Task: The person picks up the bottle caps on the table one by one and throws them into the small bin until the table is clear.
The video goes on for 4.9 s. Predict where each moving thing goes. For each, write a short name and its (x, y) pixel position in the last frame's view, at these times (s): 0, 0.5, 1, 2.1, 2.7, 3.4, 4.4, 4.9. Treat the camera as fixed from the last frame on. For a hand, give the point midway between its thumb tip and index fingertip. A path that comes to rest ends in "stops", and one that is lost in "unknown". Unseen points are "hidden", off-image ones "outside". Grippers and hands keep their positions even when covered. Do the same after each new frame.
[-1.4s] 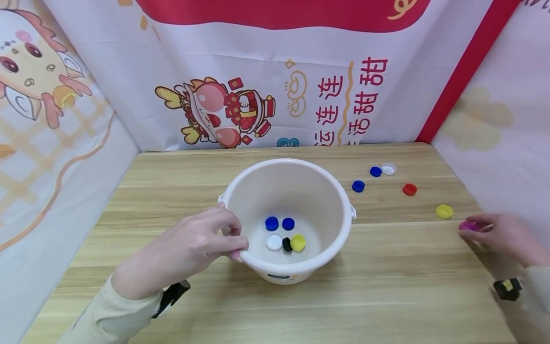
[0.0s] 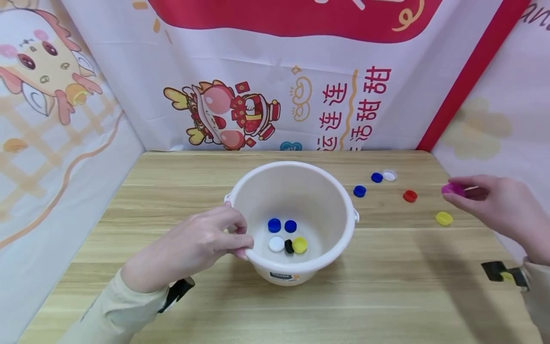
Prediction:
pink bottle cap: (453, 191) (405, 166) (360, 152) (337, 153) (311, 245) stops
right hand: (440, 193) (391, 170) (345, 155) (324, 158) (324, 162) (375, 166) (433, 216) (436, 217)

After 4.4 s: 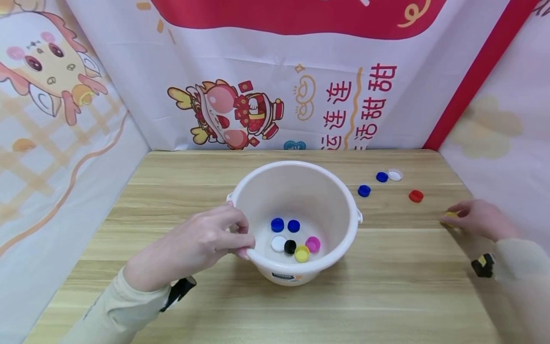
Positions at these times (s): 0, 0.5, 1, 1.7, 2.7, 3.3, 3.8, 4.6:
yellow bottle cap: (451, 217) (452, 217) (453, 217) (436, 179) (371, 149) (347, 146) (339, 149) (335, 150)
right hand: (440, 216) (442, 218) (443, 217) (422, 179) (357, 150) (335, 147) (326, 151) (321, 154)

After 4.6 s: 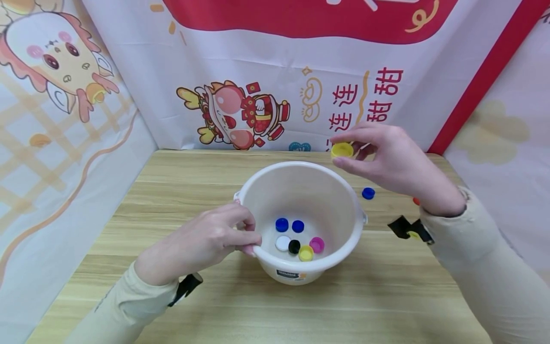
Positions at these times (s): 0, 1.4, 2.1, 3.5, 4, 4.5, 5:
yellow bottle cap: (342, 151) (290, 218) stops
blue bottle cap: (368, 193) (368, 193) (369, 192) (369, 159) (351, 160) (339, 171) (333, 175)
right hand: (328, 155) (364, 168) (362, 189) (359, 159) (339, 162) (328, 172) (322, 176)

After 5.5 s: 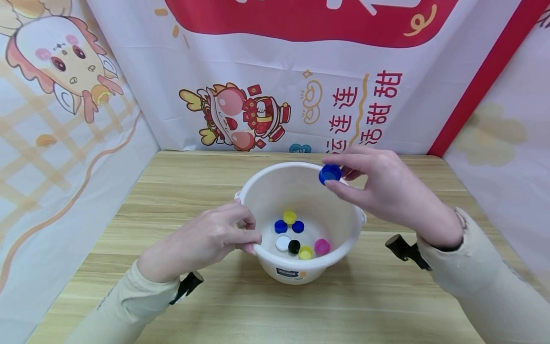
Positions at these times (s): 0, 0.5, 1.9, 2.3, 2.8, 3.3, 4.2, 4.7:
blue bottle cap: (330, 175) (322, 243) stops
red bottle cap: (419, 201) (419, 201) (419, 201) (419, 198) (422, 196) (422, 174) (376, 160) (346, 169)
right hand: (320, 177) (322, 178) (415, 190) (409, 200) (411, 200) (407, 174) (361, 161) (333, 173)

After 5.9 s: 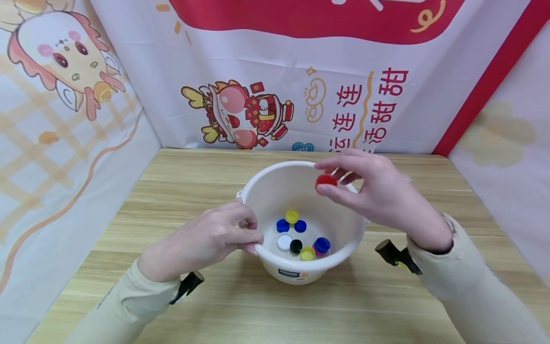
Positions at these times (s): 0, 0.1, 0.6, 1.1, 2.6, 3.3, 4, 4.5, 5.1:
red bottle cap: (326, 183) (305, 243) stops
white bottle cap: (408, 178) (408, 178) (408, 178) (408, 178) (405, 179) (404, 184) (375, 181) (348, 174) (332, 166)
right hand: (313, 181) (312, 182) (336, 167) (387, 145) (396, 178) (395, 182) (365, 184) (338, 177) (322, 170)

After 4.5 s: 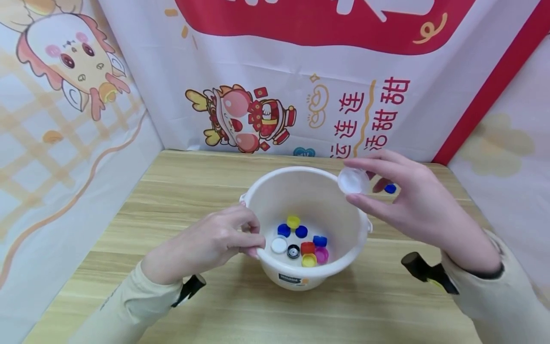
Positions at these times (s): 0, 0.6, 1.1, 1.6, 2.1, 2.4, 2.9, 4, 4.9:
white bottle cap: (353, 182) (338, 174) (337, 172) (269, 246) (269, 246) (269, 246) (269, 246) (269, 246) hidden
blue bottle cap: (390, 188) (390, 188) (390, 188) (390, 188) (390, 188) (390, 188) (390, 186) (390, 171) (355, 184)
right hand: (343, 184) (327, 177) (325, 175) (323, 176) (341, 165) (371, 163) (383, 183) (377, 172) (343, 188)

